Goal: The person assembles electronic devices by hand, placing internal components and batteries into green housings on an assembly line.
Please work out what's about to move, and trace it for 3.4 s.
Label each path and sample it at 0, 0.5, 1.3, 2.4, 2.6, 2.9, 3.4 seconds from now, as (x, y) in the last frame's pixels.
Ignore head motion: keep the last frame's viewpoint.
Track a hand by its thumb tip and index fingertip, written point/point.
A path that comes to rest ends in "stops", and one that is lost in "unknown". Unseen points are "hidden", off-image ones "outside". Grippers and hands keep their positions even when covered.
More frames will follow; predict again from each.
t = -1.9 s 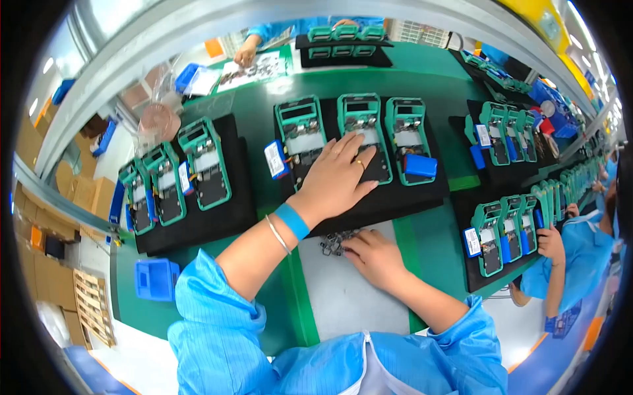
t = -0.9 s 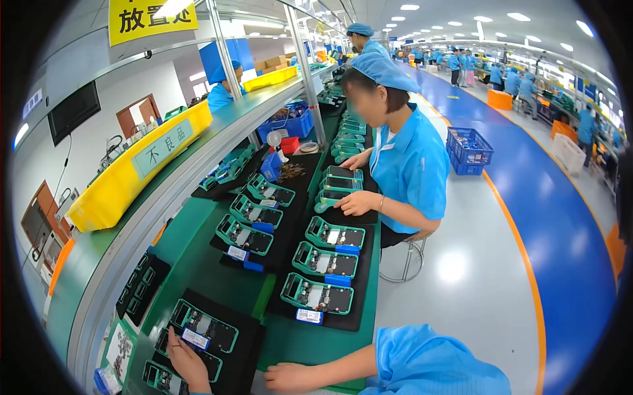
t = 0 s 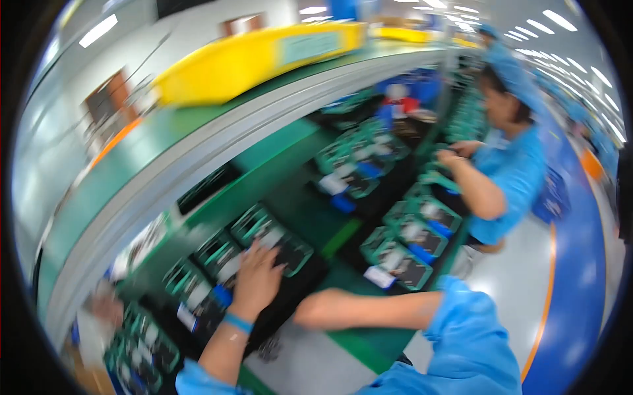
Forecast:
left hand: (280, 269)/(276, 251) (291, 276)/(275, 252) (294, 274)/(275, 249) (287, 301)/(278, 276) (290, 329)/(279, 304) (300, 350)/(285, 329) (288, 359)/(280, 344)
right hand: (309, 323)/(306, 320) (287, 238)/(285, 237) (286, 232)/(284, 232) outside unknown

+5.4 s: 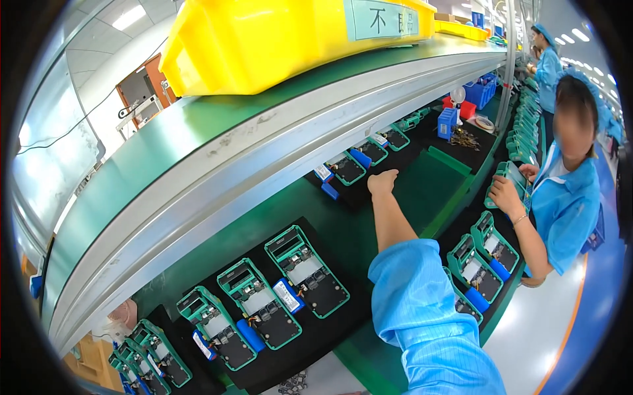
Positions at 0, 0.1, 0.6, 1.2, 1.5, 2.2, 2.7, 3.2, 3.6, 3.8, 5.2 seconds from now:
black foam tray with three green housings: (269, 308) (269, 308) (269, 308) (267, 316) (292, 299) (330, 267) (302, 270) stops
black foam tray with three green housings: (366, 163) (358, 162) (272, 192) stops
blue battery pack: (289, 295) (289, 295) (289, 295) (289, 295) (309, 286) (341, 254) (324, 258) stops
left hand: outside/(356, 394) outside/(349, 391) (214, 374)/(200, 361) (224, 367)/(217, 349) (240, 350)/(238, 329) (287, 319)/(283, 303) (237, 357)/(230, 326) (138, 368)/(131, 350) (136, 379)/(131, 366) (196, 366)/(178, 347) (182, 364)/(173, 352)
right hand: (373, 177)/(395, 171) (369, 178)/(380, 175) (371, 264)/(367, 256) (360, 267)/(357, 260) (394, 260)/(394, 248) (410, 230)/(411, 219) (335, 258)/(335, 245) outside/(214, 391) (218, 391)/(217, 388) outside/(227, 393) (348, 266)/(380, 268)

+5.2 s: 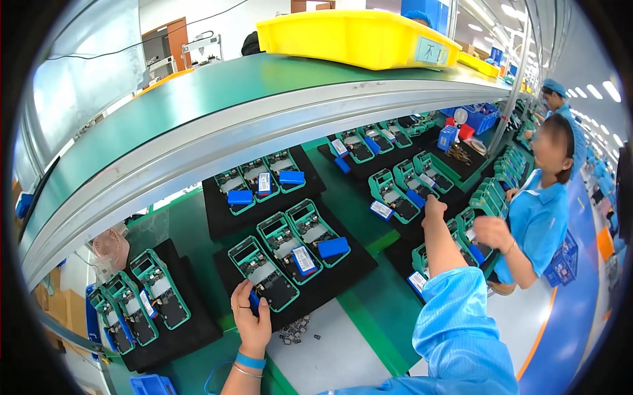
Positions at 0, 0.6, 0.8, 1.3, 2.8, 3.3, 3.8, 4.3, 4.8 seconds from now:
blue battery pack: (254, 300) (264, 305) (250, 293) (242, 297) (233, 306) stops
blue battery pack: (304, 260) (304, 260) (304, 260) (304, 260) (304, 260) (304, 260) (307, 254) (289, 276) hidden
small dark metal clip: hidden hidden hidden hidden hidden (296, 338) (332, 332) (323, 301) (312, 265)
left hand: (263, 300)/(252, 283) (277, 300)/(261, 281) (285, 305)/(264, 281) (291, 306)/(276, 289) (289, 308)/(282, 293) (277, 310)/(271, 295) (322, 268)/(313, 242) (289, 286)/(278, 273) (313, 285)/(303, 262)
right hand: (428, 194)/(441, 203) (415, 182)/(428, 179) (347, 275)/(342, 270) (339, 338)/(334, 336) (275, 258)/(271, 258) (321, 339)/(305, 339) (338, 336)/(342, 333) (346, 336)/(340, 333) (319, 271)/(316, 269)

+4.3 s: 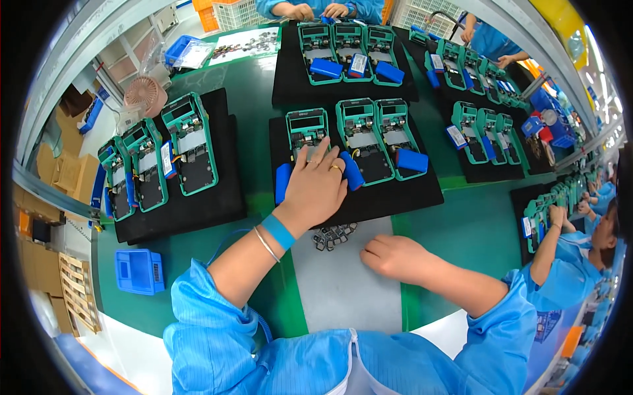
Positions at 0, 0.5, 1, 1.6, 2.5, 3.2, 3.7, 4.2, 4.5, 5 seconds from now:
blue battery pack: (351, 171) hidden hidden hidden hidden hidden hidden hidden (333, 174) (333, 174)
small dark metal clip: (376, 213) (386, 167) hidden hidden hidden hidden hidden hidden hidden hidden
left hand: (346, 182)/(340, 163) (371, 192)/(371, 162) (374, 198)/(374, 168) (373, 199)/(373, 169) (368, 194)/(371, 166) (370, 197)/(372, 167) (366, 186)/(353, 145) (348, 194)/(341, 148) (339, 198)/(331, 150) (379, 186)/(377, 152)
right hand: (379, 263)/(374, 257) (390, 178)/(389, 173) (378, 152)/(380, 151) (378, 144)/(375, 139) (370, 154)/(376, 153) (365, 148)/(367, 144) (356, 241)/(357, 233) (352, 251)/(352, 247) (360, 245)/(359, 240) (375, 253)/(375, 250)

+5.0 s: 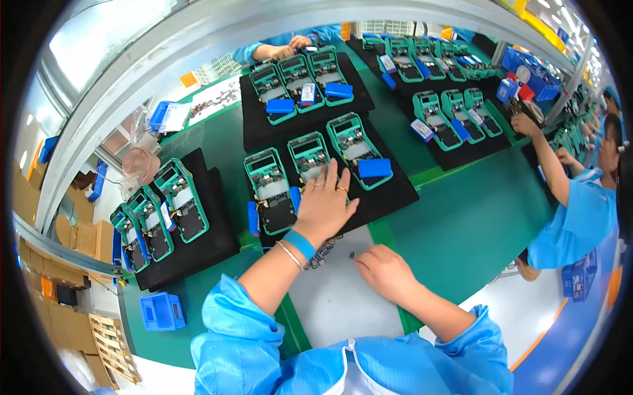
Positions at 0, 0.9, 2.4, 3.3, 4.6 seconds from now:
black foam tray with three green housings: (326, 183) (326, 183) (326, 183) (324, 187) (478, 234)
blue battery pack: (253, 218) (253, 218) (253, 218) (253, 218) (444, 263)
blue battery pack: (296, 199) (296, 199) (296, 199) (296, 199) (473, 250)
blue battery pack: (375, 168) (341, 149) (343, 171) (343, 171) (495, 220)
left hand: (355, 201)/(345, 169) (347, 154)/(330, 131) (391, 201)/(375, 173) (265, 248)/(249, 222) (429, 290)/(425, 249)
right hand: (363, 264)/(363, 261) (366, 269)/(365, 267) (388, 162)/(385, 159) (415, 189)/(414, 182) (483, 266)/(496, 250)

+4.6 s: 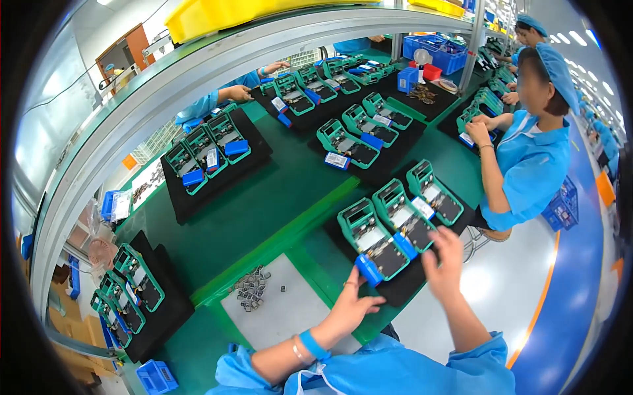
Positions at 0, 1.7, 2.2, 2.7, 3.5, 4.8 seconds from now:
black foam tray with three green housings: (401, 229) (420, 185) (420, 185) (420, 185) hidden hidden
black foam tray with three green housings: (213, 160) (226, 172) (214, 183) (224, 179) (240, 214) (230, 211)
blue battery pack: (369, 270) (414, 230) (414, 230) (414, 230) hidden hidden
blue battery pack: (405, 246) (449, 204) hidden hidden hidden hidden
blue battery pack: (423, 207) (444, 171) hidden hidden hidden hidden
blue battery pack: (193, 178) (193, 178) (196, 211) (212, 198) (229, 249) (196, 258)
left hand: (375, 298)/(359, 262) (187, 209)/(184, 212) (197, 235)/(181, 243) (215, 224)/(198, 235) (220, 288)/(204, 279) (252, 268)/(231, 246)
right hand: (428, 255)/(433, 235) (269, 149)/(284, 145) (279, 174)/(285, 158) (281, 153)/(282, 141) (325, 203)/(326, 186) (242, 247)/(239, 246)

